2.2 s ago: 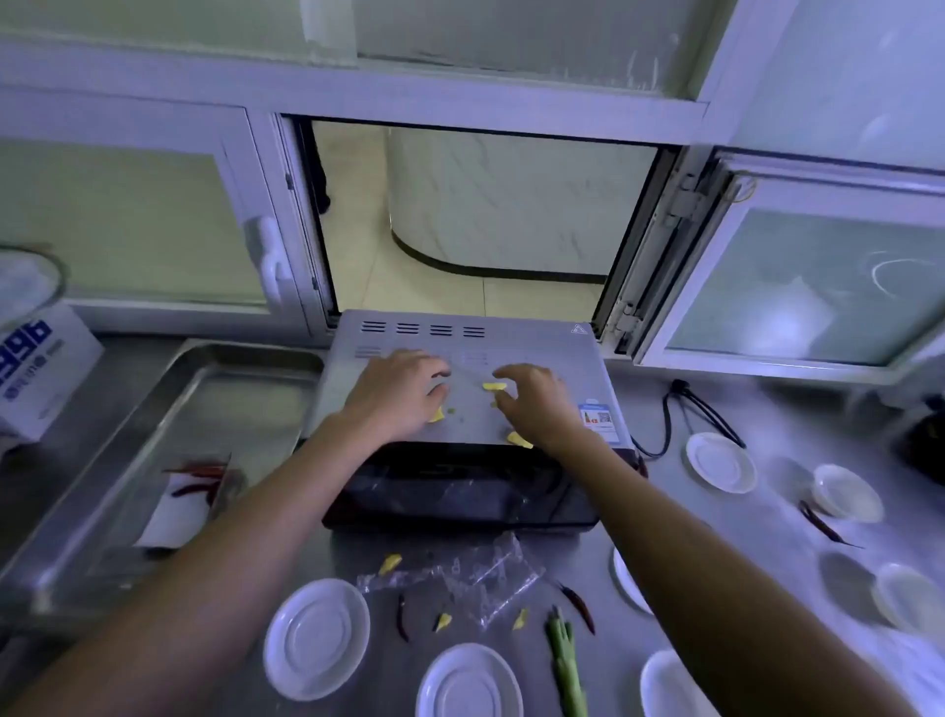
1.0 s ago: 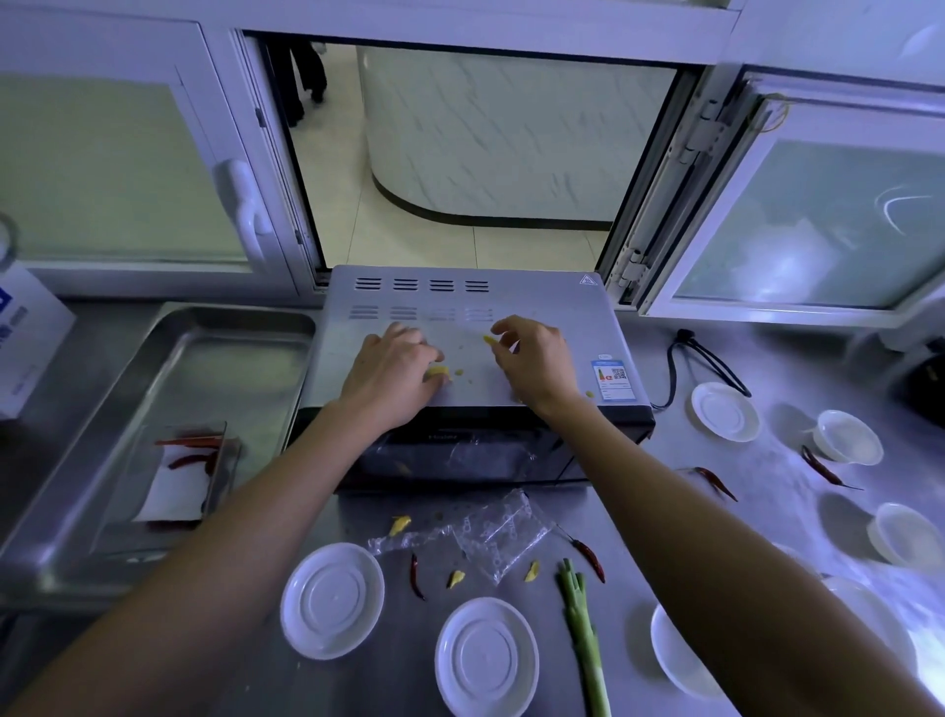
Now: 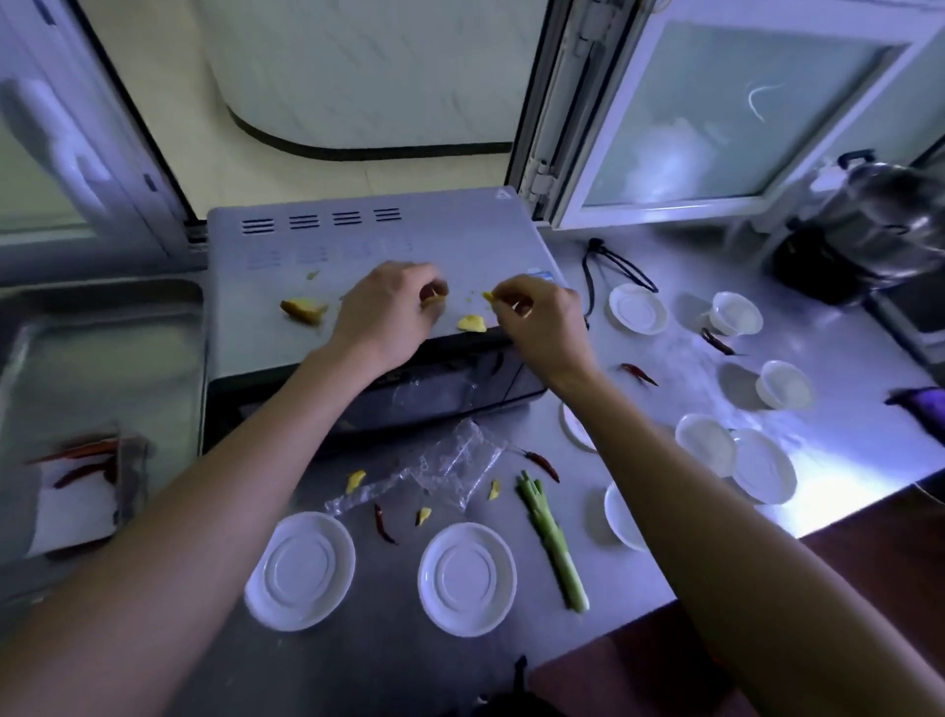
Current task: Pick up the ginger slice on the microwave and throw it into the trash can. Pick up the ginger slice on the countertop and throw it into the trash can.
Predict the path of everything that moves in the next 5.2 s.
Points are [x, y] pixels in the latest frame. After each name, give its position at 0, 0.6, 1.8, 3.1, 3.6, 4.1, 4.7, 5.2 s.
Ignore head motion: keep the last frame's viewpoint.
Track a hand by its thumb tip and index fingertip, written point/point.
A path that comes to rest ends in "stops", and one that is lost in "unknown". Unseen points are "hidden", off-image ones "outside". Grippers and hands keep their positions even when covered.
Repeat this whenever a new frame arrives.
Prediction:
yellow ginger slice: hidden [719, 398] hidden [843, 640] [813, 633] hidden hidden hidden
yellow ginger slice: [489, 296] [783, 441] outside [848, 674] hidden hidden hidden hidden
left hand: [441, 299]/[440, 289] [714, 402]/[713, 396] outside [837, 637]/[842, 636] [809, 637]/[809, 635] [850, 642]/[841, 637] outside outside
right hand: [497, 302]/[496, 302] [792, 446]/[789, 451] outside [857, 680]/[850, 677] [809, 668]/[802, 662] [858, 686]/[845, 677] outside outside

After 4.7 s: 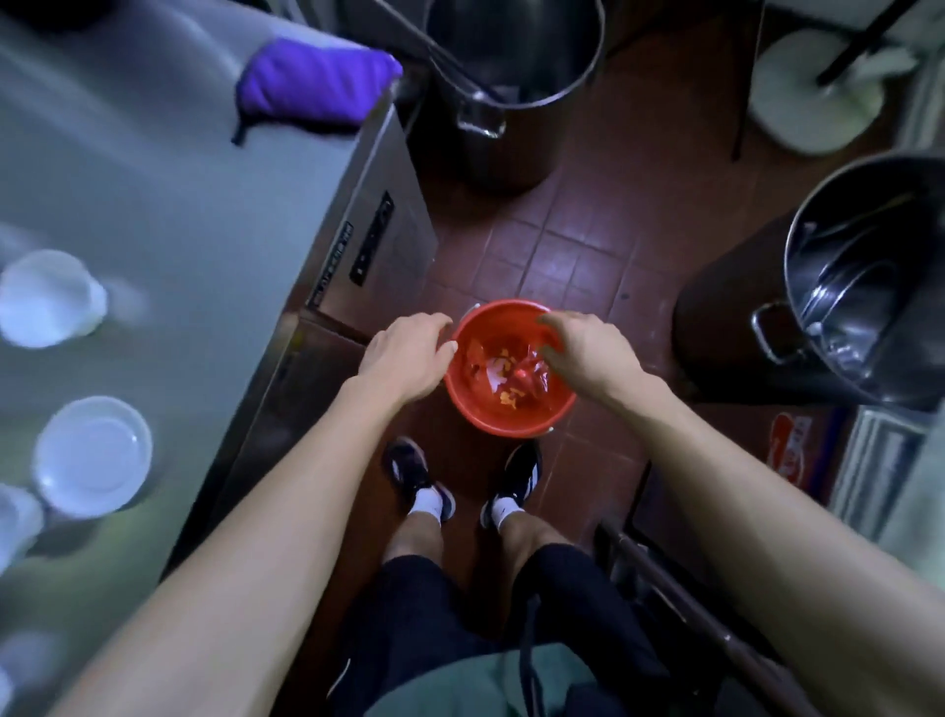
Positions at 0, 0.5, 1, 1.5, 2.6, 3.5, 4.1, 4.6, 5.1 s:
left hand: [455, 341]/[448, 317] [265, 400]/[260, 363] outside outside outside outside outside outside outside
right hand: [544, 346]/[540, 320] [376, 355]/[349, 305] outside outside outside outside outside outside outside

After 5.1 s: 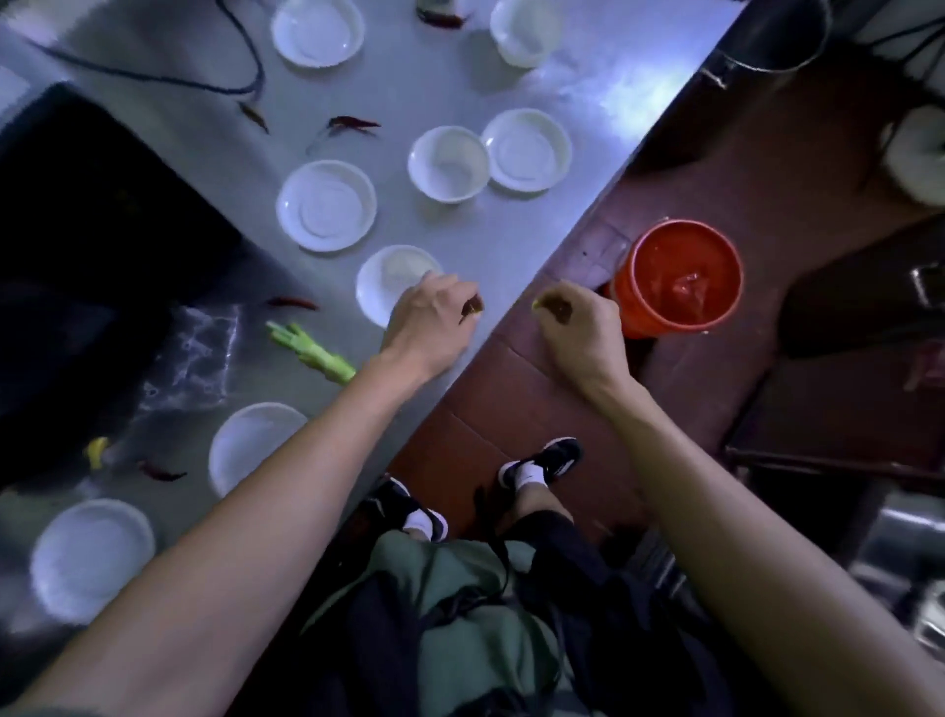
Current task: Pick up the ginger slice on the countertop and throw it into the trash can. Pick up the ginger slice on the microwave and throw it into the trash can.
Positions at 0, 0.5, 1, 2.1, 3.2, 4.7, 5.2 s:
thin yellow ginger slice: hidden hidden hidden [802, 228] [702, 281] hidden hidden
left hand: [473, 314]/[470, 311] [707, 287]/[707, 284] [795, 283]/[793, 282] [744, 220]/[750, 217] [685, 260]/[689, 261] [788, 179]/[776, 171] [787, 98]/[767, 95]
right hand: [544, 314]/[539, 308] [783, 310]/[780, 303] [843, 321]/[837, 320] [782, 257]/[774, 255] [695, 296]/[689, 294] [818, 204]/[810, 203] [860, 111]/[852, 99]

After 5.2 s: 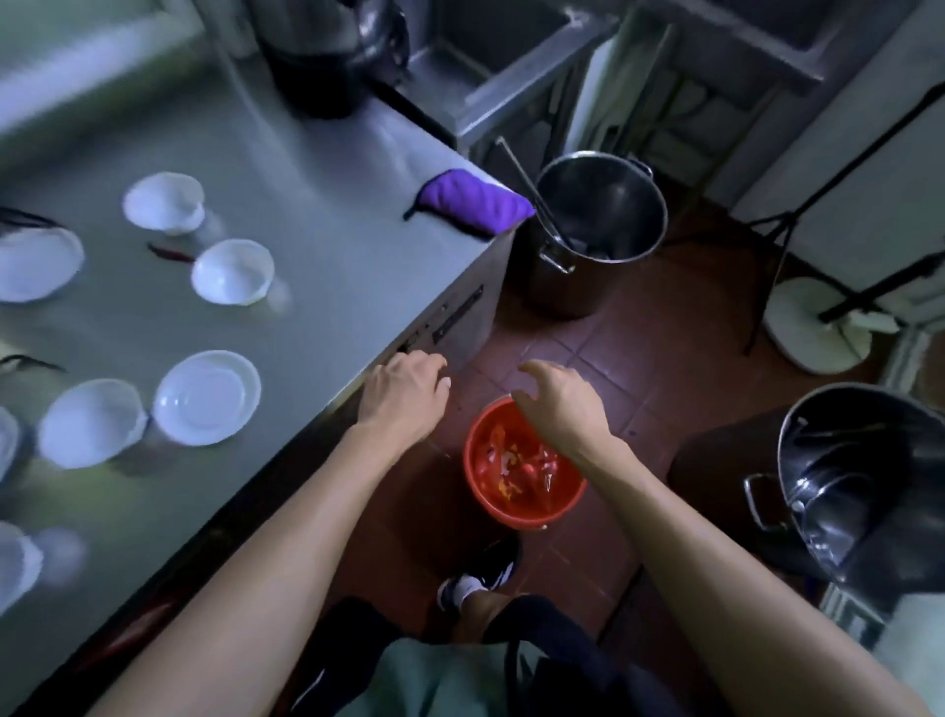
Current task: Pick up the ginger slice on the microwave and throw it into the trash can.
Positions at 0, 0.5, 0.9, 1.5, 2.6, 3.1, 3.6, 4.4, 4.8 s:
left hand: [445, 376]/[440, 365] [159, 464]/[165, 435] outside outside outside outside outside outside outside
right hand: [522, 394]/[524, 376] [273, 441]/[269, 397] outside outside outside outside outside outside outside

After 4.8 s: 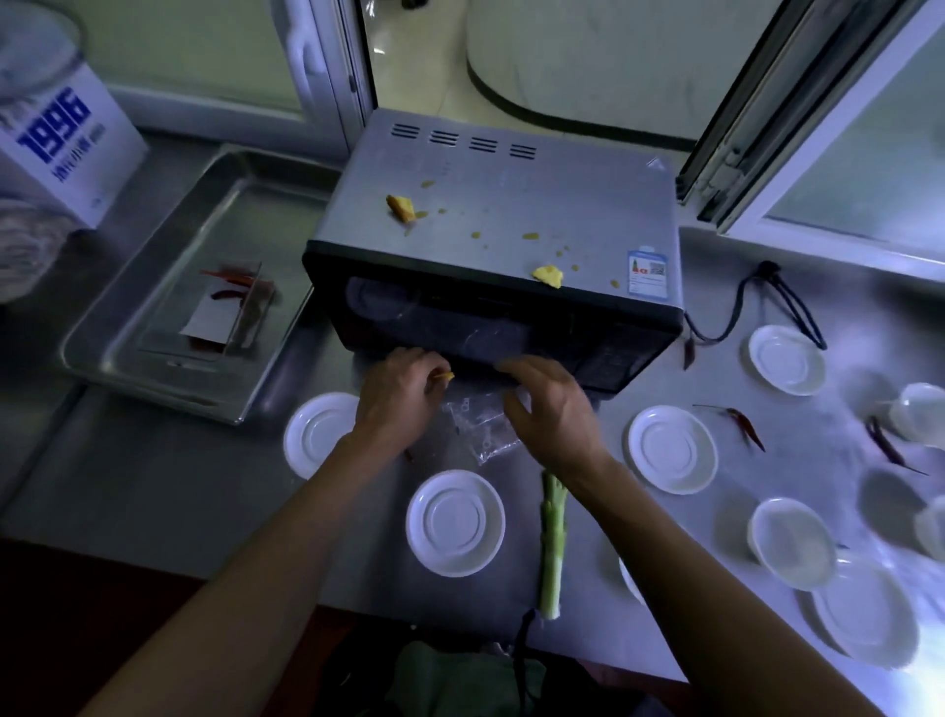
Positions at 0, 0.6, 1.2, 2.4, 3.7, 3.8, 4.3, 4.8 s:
yellow ginger slice: [444, 377] [473, 326] [467, 324] [487, 345] outside outside outside outside
broad yellow ginger slice: [548, 275] [548, 279] [538, 279] [549, 298] hidden hidden hidden outside
left hand: [443, 382]/[444, 375] [473, 333]/[475, 327] [467, 329]/[471, 322] [488, 346]/[490, 337] outside outside outside outside
right hand: [514, 396]/[504, 368] [578, 296]/[565, 274] [557, 275]/[548, 273] [569, 306]/[566, 305] outside outside outside outside

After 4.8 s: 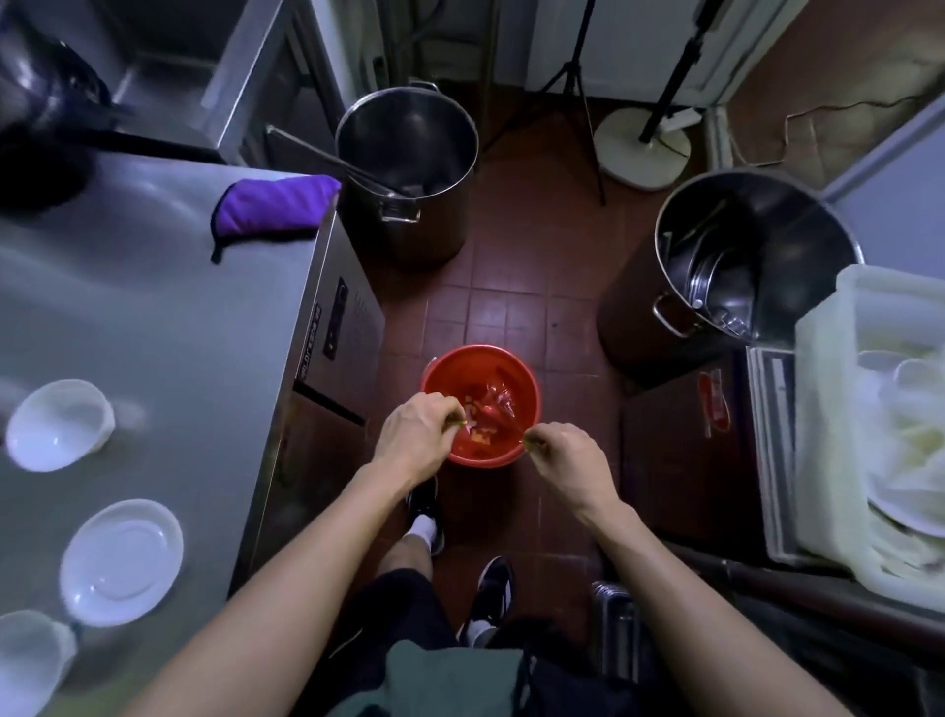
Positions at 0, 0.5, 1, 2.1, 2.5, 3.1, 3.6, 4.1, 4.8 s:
yellow ginger slice: [464, 423] [438, 384] [456, 402] hidden hidden hidden hidden hidden hidden
broad yellow ginger slice: [524, 439] [485, 401] [492, 414] hidden hidden hidden hidden hidden hidden
left hand: [460, 427]/[462, 420] [439, 386]/[438, 382] [454, 402]/[457, 400] [461, 402]/[461, 394] [448, 377]/[442, 364] [341, 341]/[320, 322] [108, 573]/[76, 548] outside outside
right hand: [528, 444]/[526, 443] [491, 405]/[485, 401] [497, 415]/[492, 413] [492, 411]/[488, 404] [493, 381]/[487, 375] [417, 314]/[405, 289] [178, 488]/[143, 455] outside outside

